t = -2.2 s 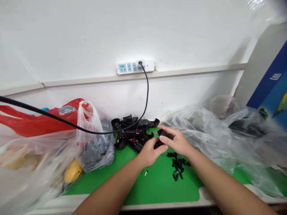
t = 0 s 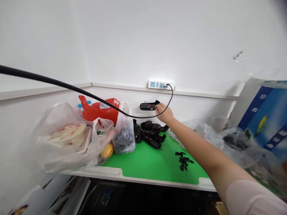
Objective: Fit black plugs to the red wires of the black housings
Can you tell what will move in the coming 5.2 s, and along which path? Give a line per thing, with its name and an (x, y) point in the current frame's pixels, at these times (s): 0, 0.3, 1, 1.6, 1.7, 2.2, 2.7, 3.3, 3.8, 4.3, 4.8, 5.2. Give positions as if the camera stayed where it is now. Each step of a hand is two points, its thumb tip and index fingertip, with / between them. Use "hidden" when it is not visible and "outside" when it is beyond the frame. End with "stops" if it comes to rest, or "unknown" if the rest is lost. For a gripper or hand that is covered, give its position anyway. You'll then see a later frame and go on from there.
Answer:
black plastic housing with red wires: (149, 106) (167, 118) (177, 134) (166, 126) (167, 126) (164, 131) (164, 133) (168, 135) (170, 134) (169, 136) (169, 137) (167, 136)
right hand: (157, 110)/(155, 108) (179, 123)/(177, 120) (185, 129)/(182, 126) (172, 136)/(171, 141) (172, 137)/(169, 141) (170, 140)/(173, 145) (174, 136)/(173, 144) (173, 138)/(170, 134) (172, 138)/(166, 138) (172, 137)/(168, 132) (170, 139)/(166, 133) (184, 128)/(179, 129)

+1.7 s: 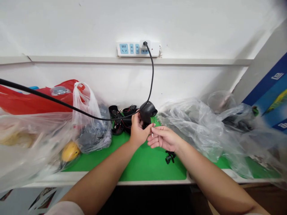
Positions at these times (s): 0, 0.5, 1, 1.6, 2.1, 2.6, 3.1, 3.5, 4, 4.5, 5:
black plastic housing with red wires: (147, 115) (143, 121) (144, 124) (149, 127) (150, 125) (150, 128) (151, 129) (147, 128) (147, 130) (147, 133) (148, 133)
left hand: (154, 125)/(142, 110) (143, 119)/(144, 115) (146, 118)/(145, 118) (154, 127)/(151, 119) (153, 130)/(152, 118) (152, 125)/(152, 121) (153, 128)/(153, 122) (152, 123)/(150, 122) (151, 125)/(152, 126) (152, 127)/(152, 127) (153, 127)/(153, 124)
right hand: (152, 129)/(150, 135) (151, 133)/(156, 139) (155, 128)/(155, 136) (155, 130)/(151, 125) (152, 131)/(146, 131) (152, 130)/(150, 121) (151, 132)/(148, 123) (170, 115)/(164, 116) (165, 141)/(164, 141) (166, 144)/(165, 145) (161, 140)/(161, 141)

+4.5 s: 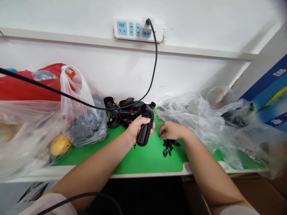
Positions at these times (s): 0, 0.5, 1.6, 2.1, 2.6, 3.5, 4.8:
small black plug: hidden (159, 131) (161, 115) (158, 115) (159, 114) (155, 119) (154, 122)
left hand: (151, 120)/(151, 120) (152, 121)/(152, 118) (153, 119)/(149, 116) (151, 117)/(147, 116) (151, 117)/(148, 115) (153, 119)/(147, 110) (154, 121)/(147, 108)
right hand: (164, 138)/(162, 139) (160, 134)/(159, 134) (162, 116)/(158, 112) (159, 116)/(157, 116) (161, 116)/(158, 112) (156, 120)/(155, 117) (155, 122)/(155, 120)

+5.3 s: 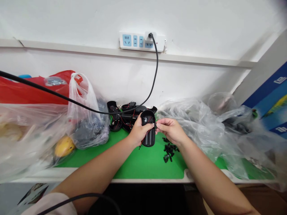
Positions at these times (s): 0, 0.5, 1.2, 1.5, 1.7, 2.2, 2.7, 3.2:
black plastic housing with red wires: (148, 128) (148, 128) (146, 127) (147, 127) (147, 127) (147, 127) (155, 136) (157, 128)
left hand: (155, 125)/(149, 115) (156, 125)/(149, 113) (151, 123)/(146, 111) (151, 123)/(147, 111) (151, 124)/(148, 112) (153, 124)/(149, 116) (161, 137)/(162, 125) (163, 137)/(163, 123)
right hand: (157, 126)/(157, 125) (156, 125)/(156, 125) (152, 124)/(153, 133) (152, 127)/(149, 132) (152, 129)/(149, 130) (153, 126)/(149, 126) (164, 120)/(156, 112) (158, 124)/(156, 113)

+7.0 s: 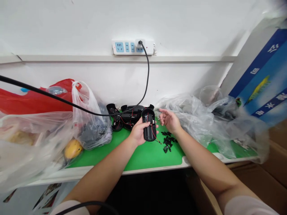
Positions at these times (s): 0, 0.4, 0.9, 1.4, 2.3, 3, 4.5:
black plastic housing with red wires: (149, 125) (147, 124) (146, 126) (146, 128) (145, 128) (129, 117) (144, 125)
small black plug: hidden hidden hidden hidden hidden (146, 136) (152, 125)
left hand: (151, 123)/(150, 117) (149, 121)/(149, 117) (151, 123)/(150, 120) (150, 124)/(148, 121) (150, 124)/(148, 121) (131, 113)/(135, 113) (151, 122)/(145, 120)
right hand: (166, 111)/(160, 111) (160, 126)/(160, 129) (162, 133)/(163, 133) (160, 131)/(161, 132) (156, 125)/(155, 122) (153, 130)/(152, 130) (153, 126)/(153, 127)

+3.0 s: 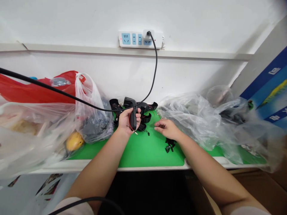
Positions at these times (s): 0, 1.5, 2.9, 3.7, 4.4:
black plastic housing with red wires: (132, 113) (147, 123) (149, 125) stops
small black plug: (148, 134) (155, 123) stops
left hand: (135, 109)/(138, 109) (154, 119)/(148, 117) (156, 123)/(152, 114) (155, 122)/(151, 115) (154, 124)/(152, 117)
right hand: (155, 129)/(155, 128) (156, 124)/(156, 125) (157, 122)/(156, 123) (155, 121)/(155, 126) (154, 127)/(150, 128)

